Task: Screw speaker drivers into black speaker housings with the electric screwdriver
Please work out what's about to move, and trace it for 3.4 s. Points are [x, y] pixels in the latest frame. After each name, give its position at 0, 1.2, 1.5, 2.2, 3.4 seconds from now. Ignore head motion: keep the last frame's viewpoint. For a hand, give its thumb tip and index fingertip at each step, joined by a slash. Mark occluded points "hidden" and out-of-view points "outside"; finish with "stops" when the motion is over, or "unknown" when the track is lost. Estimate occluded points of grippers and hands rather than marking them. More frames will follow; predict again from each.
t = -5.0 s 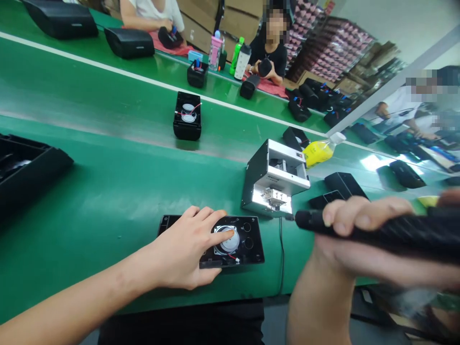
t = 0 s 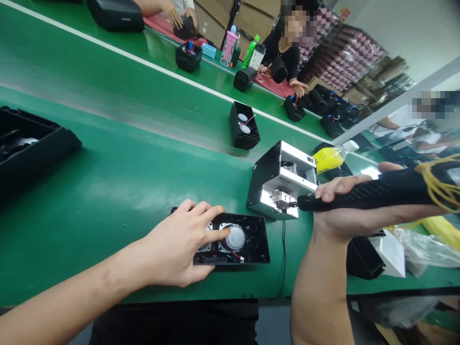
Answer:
black electric screwdriver: [370, 193] [308, 250] [291, 265] [282, 265] [395, 214]
left hand: [212, 263]/[230, 235] [197, 262]/[210, 235] [198, 262]/[211, 236] [199, 266]/[210, 237] [195, 260]/[210, 235]

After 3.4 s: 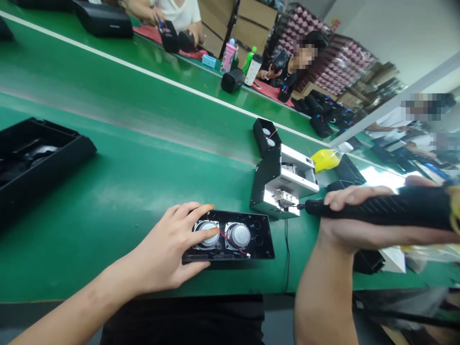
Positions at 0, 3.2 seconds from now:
black electric screwdriver: [385, 207] [232, 250]
left hand: [204, 257]/[218, 233] [204, 267]/[209, 238]
right hand: outside/[402, 180] [227, 227]/[211, 266]

